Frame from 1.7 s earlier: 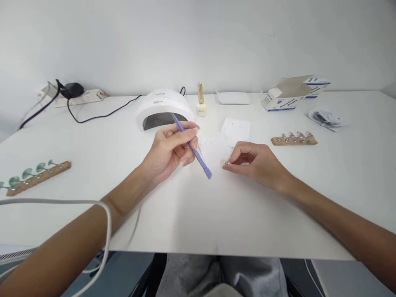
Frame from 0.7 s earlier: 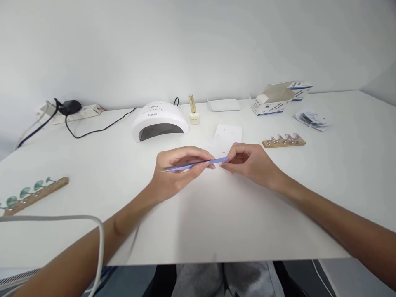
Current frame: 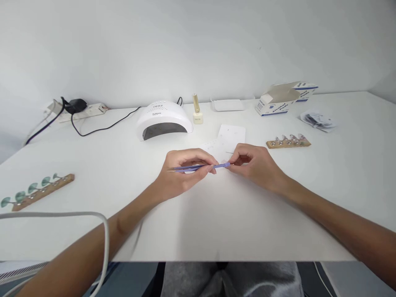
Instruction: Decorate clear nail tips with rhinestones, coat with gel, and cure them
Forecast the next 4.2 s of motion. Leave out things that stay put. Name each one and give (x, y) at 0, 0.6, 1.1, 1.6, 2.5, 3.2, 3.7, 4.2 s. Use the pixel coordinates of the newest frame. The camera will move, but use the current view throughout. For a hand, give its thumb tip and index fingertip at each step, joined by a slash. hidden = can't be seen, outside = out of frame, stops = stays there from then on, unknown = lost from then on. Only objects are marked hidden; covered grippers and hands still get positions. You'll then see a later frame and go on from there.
purple tweezers: (199, 167) (197, 166) (198, 164) (197, 164) (190, 148) (191, 148) (192, 151) (190, 145)
clear nail tip on small metal stand: (228, 166) (227, 164) (227, 163) (226, 164) (226, 167) (224, 175) (218, 187) (220, 189)
left hand: (213, 168)/(217, 168) (210, 166)/(215, 166) (211, 165)/(216, 166) (209, 165)/(216, 165) (198, 148)/(199, 145) (200, 149)/(201, 143) (201, 151)/(203, 144) (195, 144)/(196, 131)
right hand: (228, 165)/(232, 167) (228, 164)/(235, 166) (225, 166)/(235, 165) (224, 166)/(235, 165) (225, 170)/(228, 168) (223, 178)/(224, 174) (215, 193)/(216, 188) (230, 157)/(227, 159)

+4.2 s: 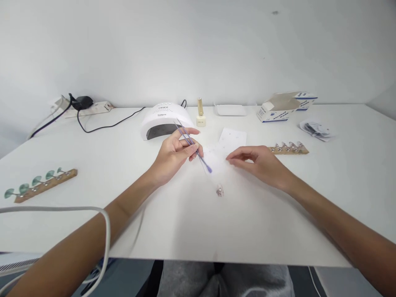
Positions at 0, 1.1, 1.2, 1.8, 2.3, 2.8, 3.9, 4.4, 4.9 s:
purple tweezers: (194, 147) (204, 156) (204, 157) (208, 163) (206, 159) (195, 151) (201, 167) stops
white rhinestone sticker sheet: (216, 160) (225, 156) (224, 157) (223, 164) (222, 157) (214, 155) (220, 153) stops
left hand: (199, 146)/(200, 134) (212, 158)/(211, 165) (211, 159)/(211, 165) (212, 165)/(219, 162) (210, 160)/(211, 157) (207, 152)/(198, 155) (206, 166)/(206, 172) stops
right hand: (231, 161)/(228, 163) (240, 148)/(252, 128) (241, 147)/(253, 125) (229, 160)/(226, 148) (233, 151)/(236, 149) (222, 163)/(217, 161) (225, 160)/(227, 165) (227, 160)/(225, 166) (225, 160)/(222, 161)

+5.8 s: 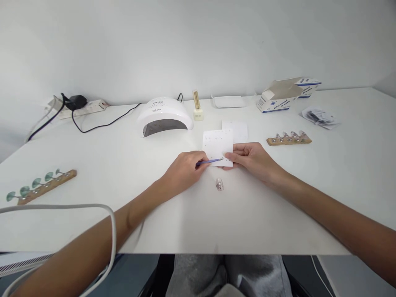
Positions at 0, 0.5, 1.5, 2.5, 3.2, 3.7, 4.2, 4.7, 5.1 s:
purple tweezers: (202, 163) (200, 162) (200, 161) (199, 161) (190, 147) (193, 151) (193, 150) (197, 157) (197, 159)
clear nail tip on small metal stand: (219, 185) (219, 185) (219, 185) (219, 185) (219, 185) (218, 181) (224, 160) stops
left hand: (208, 162)/(207, 168) (205, 161)/(205, 166) (207, 159)/(207, 164) (207, 157)/(207, 164) (200, 146)/(198, 151) (201, 150)/(201, 153) (201, 149)/(200, 152) (205, 156)/(206, 158) (206, 157)/(206, 160)
right hand: (223, 153)/(219, 154) (224, 153)/(221, 155) (224, 153)/(224, 158) (226, 150)/(226, 153) (226, 190)/(219, 178) (218, 185)/(217, 184) (225, 161)/(223, 163) (229, 156)/(226, 160) (229, 156)/(226, 159)

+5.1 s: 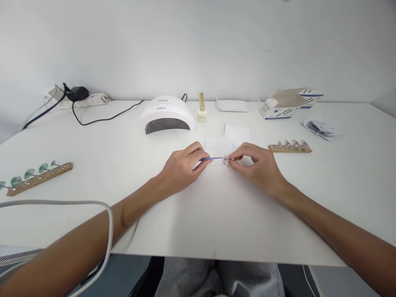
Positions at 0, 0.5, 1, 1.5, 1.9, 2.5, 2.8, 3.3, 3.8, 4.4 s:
purple tweezers: (200, 160) (200, 161) (195, 159) (192, 135) (193, 141) (200, 150) (200, 153) (199, 151) (198, 149) (186, 135)
clear nail tip on small metal stand: (226, 161) (225, 161) (225, 162) (221, 167) (220, 168) (223, 166) (224, 165) (225, 164) (224, 162) (214, 197)
left hand: (208, 159)/(209, 162) (208, 159)/(207, 162) (207, 158)/(206, 161) (197, 135)/(195, 134) (197, 143)/(188, 132) (203, 155)/(200, 146) (204, 157)/(200, 153) (203, 156)/(198, 151) (204, 153)/(197, 147) (193, 137)/(184, 132)
right hand: (231, 160)/(229, 162) (231, 160)/(229, 163) (230, 161)/(230, 163) (225, 168)/(226, 170) (225, 170)/(226, 172) (226, 167)/(229, 170) (226, 167)/(230, 169) (226, 166)/(230, 169) (226, 163)/(230, 165) (215, 197)/(214, 195)

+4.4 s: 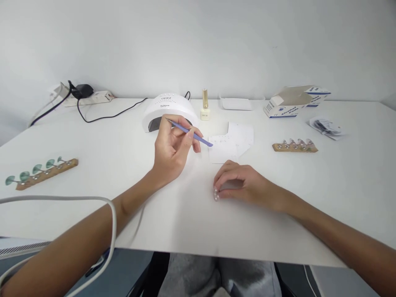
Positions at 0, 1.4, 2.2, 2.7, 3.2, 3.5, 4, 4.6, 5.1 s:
purple tweezers: (190, 133) (198, 172) (201, 167) (202, 166) (205, 168) stops
clear nail tip on small metal stand: (217, 195) (223, 203) stops
white rhinestone sticker sheet: (222, 149) (217, 152) (222, 160) (221, 167) (221, 170) stops
left hand: (197, 135)/(188, 130) (209, 158)/(212, 159) (214, 153)/(213, 161) (214, 161)/(201, 169) (213, 164)/(200, 171) (212, 164)/(199, 171) (214, 163)/(201, 171) stops
right hand: (218, 196)/(217, 194) (229, 156)/(226, 142) (232, 156)/(235, 160) (229, 159)/(224, 152) (227, 158)/(220, 153) stops

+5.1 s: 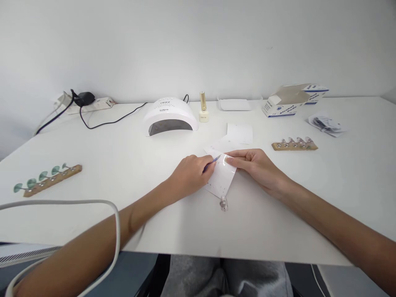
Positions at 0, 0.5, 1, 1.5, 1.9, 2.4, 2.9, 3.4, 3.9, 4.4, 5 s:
purple tweezers: (205, 168) (206, 169) (205, 168) (202, 164) (201, 167) (207, 171) (211, 176) (210, 176) (210, 176) (198, 146) (202, 147)
clear nail tip on small metal stand: (224, 204) (224, 204) (224, 204) (224, 204) (225, 199) (231, 171) (235, 169) (235, 170) (234, 171) (230, 173) (227, 174)
white rhinestone sticker sheet: (221, 172) (220, 172) (223, 169) (220, 162) stops
left hand: (215, 163)/(202, 172) (215, 163)/(203, 172) (214, 162)/(206, 171) (210, 158)/(208, 164) (210, 160)/(208, 167) (215, 166)/(211, 174) (220, 175)/(211, 182) (220, 175)/(210, 182) (219, 175)/(206, 184) (205, 141)/(209, 153) (204, 135)/(199, 137)
right hand: (226, 158)/(219, 153) (226, 159)/(219, 154) (230, 155)/(225, 153) (235, 191)/(224, 185) (223, 203)/(224, 202) (231, 171)/(230, 167) (231, 172)/(231, 167) (231, 172)/(230, 168) (231, 171)/(231, 169) (229, 175)/(229, 172) (225, 174)/(228, 175)

